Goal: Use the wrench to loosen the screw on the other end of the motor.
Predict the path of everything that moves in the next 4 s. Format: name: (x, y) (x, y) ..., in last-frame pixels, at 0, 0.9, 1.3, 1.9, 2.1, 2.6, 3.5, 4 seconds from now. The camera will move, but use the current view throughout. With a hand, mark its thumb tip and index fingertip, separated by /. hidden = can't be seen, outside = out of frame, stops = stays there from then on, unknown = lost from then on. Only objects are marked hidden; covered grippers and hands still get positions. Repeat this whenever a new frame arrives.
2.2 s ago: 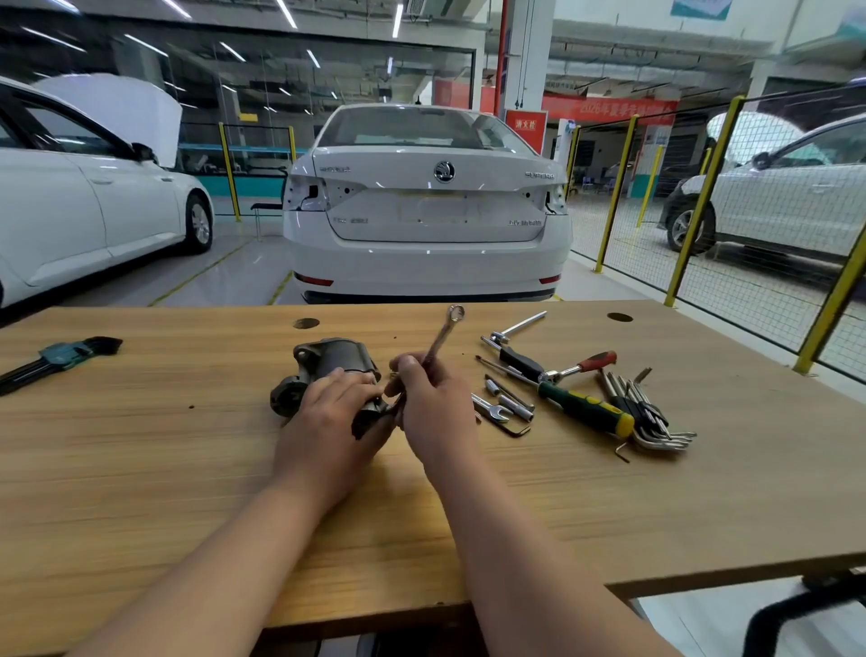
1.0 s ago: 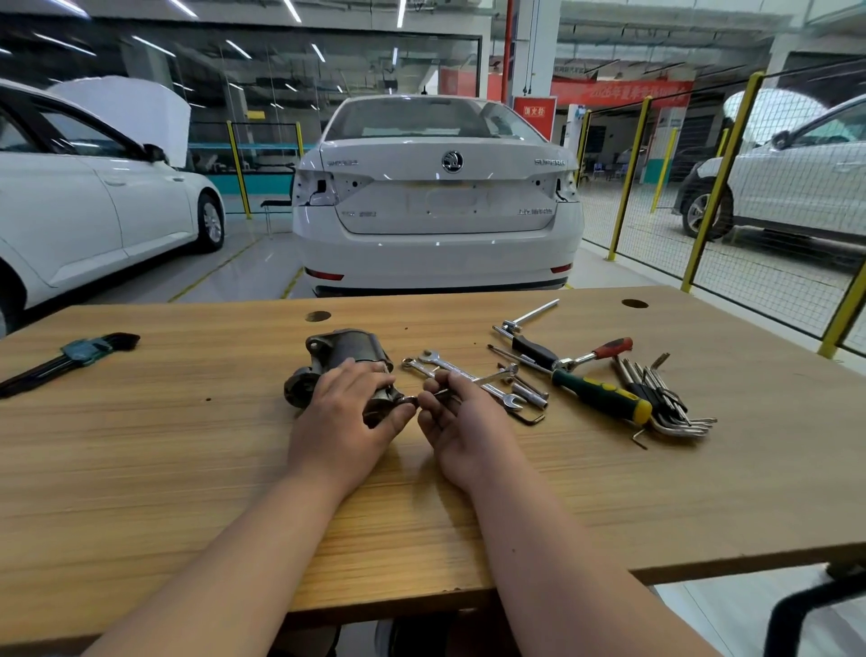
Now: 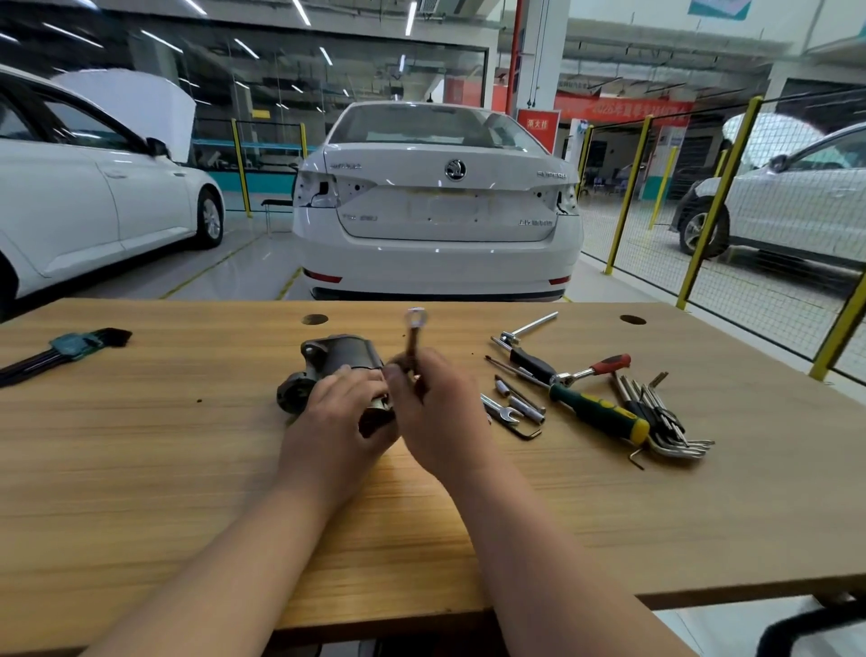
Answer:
silver combination wrench: (411, 355) (451, 398) (455, 397) (458, 398) (456, 381) (381, 339) (455, 393) (438, 358)
right hand: (388, 365)/(385, 370) (434, 386)/(423, 390) (430, 396)/(425, 389) (429, 391)/(425, 386) (429, 379)/(426, 369) (363, 343)/(354, 352) (455, 378)/(439, 383) (430, 342)/(411, 357)

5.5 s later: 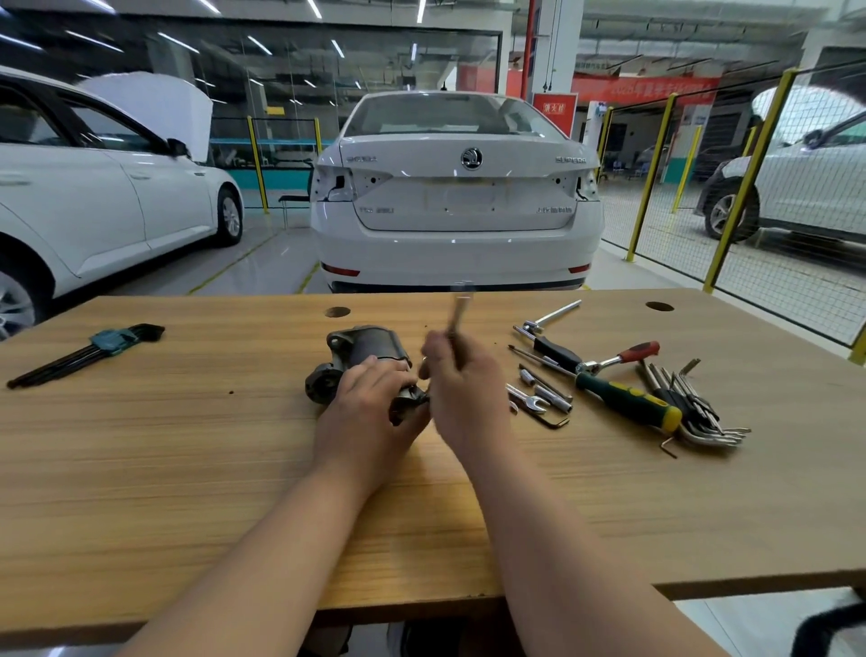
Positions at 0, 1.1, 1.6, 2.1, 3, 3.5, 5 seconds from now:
silver combination wrench: (449, 339) (454, 324) (459, 336) (423, 304) (462, 335) (458, 343) (406, 305)
left hand: (423, 406)/(413, 376) (424, 358)/(406, 328) (416, 349)/(404, 329) (412, 349)/(403, 334) (418, 365)/(407, 327) (419, 358)/(406, 330) (409, 350)/(404, 334)
right hand: (430, 331)/(416, 355) (454, 308)/(439, 317) (456, 321)/(442, 329) (403, 303)/(397, 315) (460, 323)/(450, 322) (450, 333)/(443, 332) (389, 303)/(383, 306)

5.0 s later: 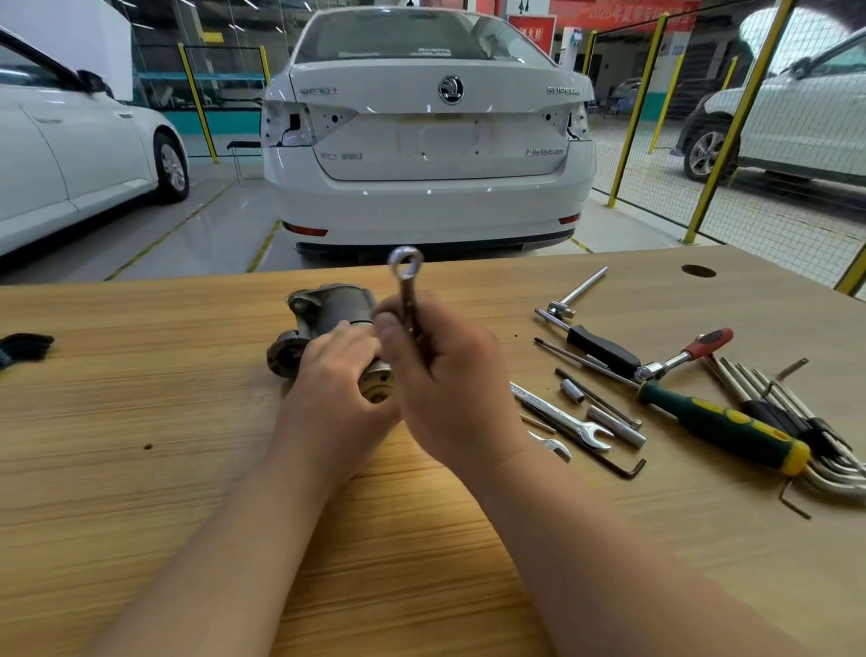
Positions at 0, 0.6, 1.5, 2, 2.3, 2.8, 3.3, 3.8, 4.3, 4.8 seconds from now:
silver combination wrench: (410, 316) (475, 339) (414, 299) (359, 319) (471, 345) (476, 359) (474, 346) (346, 327) (401, 306) (478, 347)
left hand: (414, 375)/(401, 343) (420, 387)/(403, 334) (408, 377)/(402, 341) (383, 366)/(378, 340) (425, 387)/(402, 335) (420, 383)/(404, 337) (417, 382)/(402, 338) (395, 381)/(395, 357) (406, 375)/(402, 347) (420, 385)/(403, 336)
right hand: (383, 314)/(372, 316) (470, 317)/(450, 322) (383, 315)/(373, 291) (353, 330)/(339, 300) (462, 333)/(464, 315) (470, 348)/(458, 344) (470, 332)/(463, 325) (347, 345)/(332, 321) (378, 319)/(365, 306) (481, 328)/(471, 334)

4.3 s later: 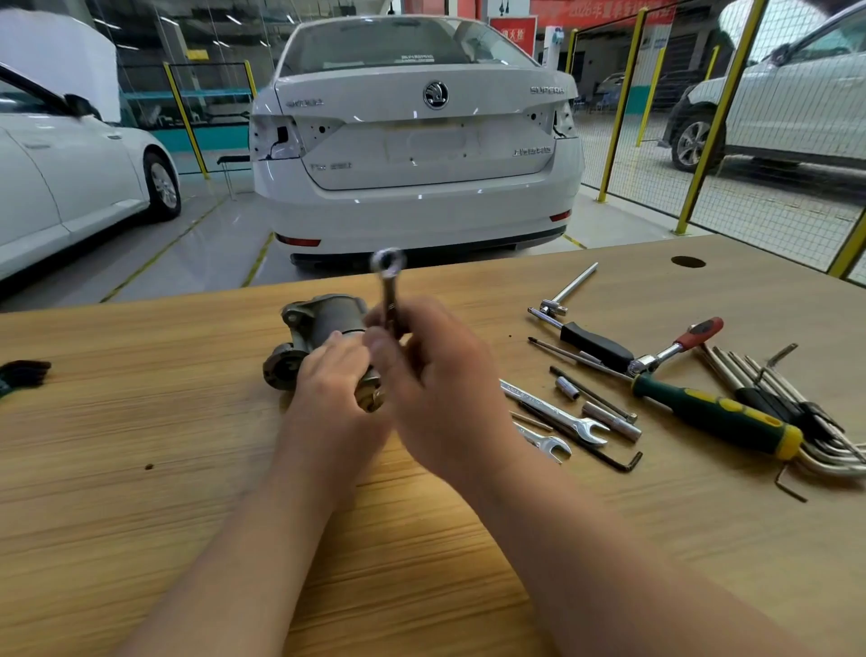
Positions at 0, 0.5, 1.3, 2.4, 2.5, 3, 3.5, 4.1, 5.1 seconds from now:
silver combination wrench: (391, 314) (471, 350) (441, 310) (467, 346) (466, 349) (458, 322) (329, 353) (459, 324) (461, 347)
left hand: (402, 381)/(396, 354) (416, 390)/(397, 343) (419, 378)/(396, 342) (414, 393)/(392, 354) (411, 394)/(392, 354) (413, 386)/(392, 349) (371, 389)/(370, 370) (412, 394)/(388, 343) (409, 383)/(388, 347)
right hand: (369, 329)/(357, 316) (474, 331)/(464, 338) (423, 304)/(415, 303) (466, 329)/(454, 332) (465, 331)/(454, 334) (456, 302)/(434, 317) (328, 366)/(316, 347) (446, 315)/(432, 310) (447, 339)/(444, 335)

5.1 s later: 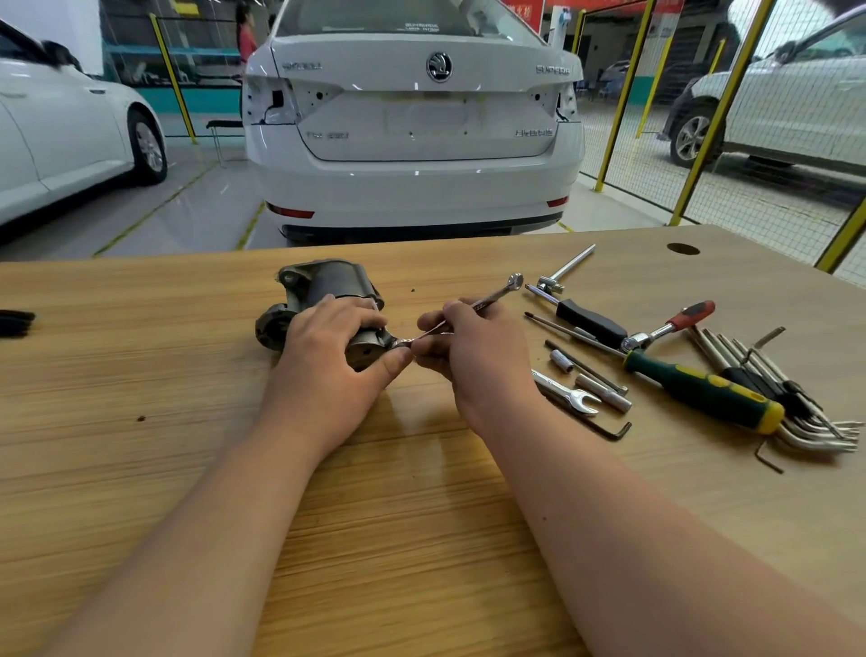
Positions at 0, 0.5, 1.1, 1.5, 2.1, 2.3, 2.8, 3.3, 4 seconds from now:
silver combination wrench: (460, 314) (302, 326) (461, 320) (463, 311) (335, 290) (471, 281) (467, 323) (441, 278) (473, 305)
left hand: (407, 346)/(387, 311) (358, 344)/(358, 330) (410, 360)/(388, 311) (408, 341)/(388, 307) (372, 365)/(357, 309) (416, 363)/(391, 309) stops
right hand: (446, 305)/(444, 301) (308, 329)/(296, 305) (461, 306)/(456, 301) (463, 296)/(456, 292) (340, 289)/(325, 262) (465, 263)/(471, 253) (471, 305)/(469, 302) (421, 276)/(418, 269) (473, 287)/(464, 283)

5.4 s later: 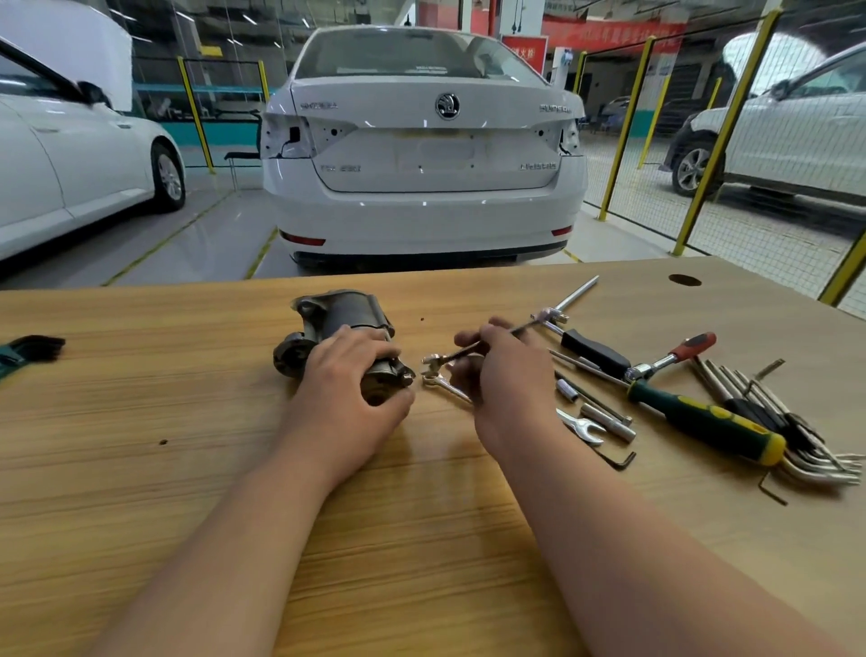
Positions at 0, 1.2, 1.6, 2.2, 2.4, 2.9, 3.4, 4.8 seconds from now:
silver combination wrench: (490, 339) (446, 284) (470, 344) (371, 343) (348, 360) (464, 357) (327, 369) (446, 309)
left hand: (415, 385)/(402, 337) (411, 390)/(402, 340) (413, 395)/(405, 345) (401, 375)/(404, 353) (380, 393)/(378, 354) (425, 400)/(407, 341) (376, 367)/(382, 353) (419, 377)/(406, 338)
right hand: (481, 330)/(477, 317) (428, 281)/(421, 282) (462, 328)/(453, 330) (360, 350)/(354, 339) (347, 361)/(335, 344) (457, 340)/(443, 347) (338, 365)/(331, 353) (415, 323)/(408, 306)

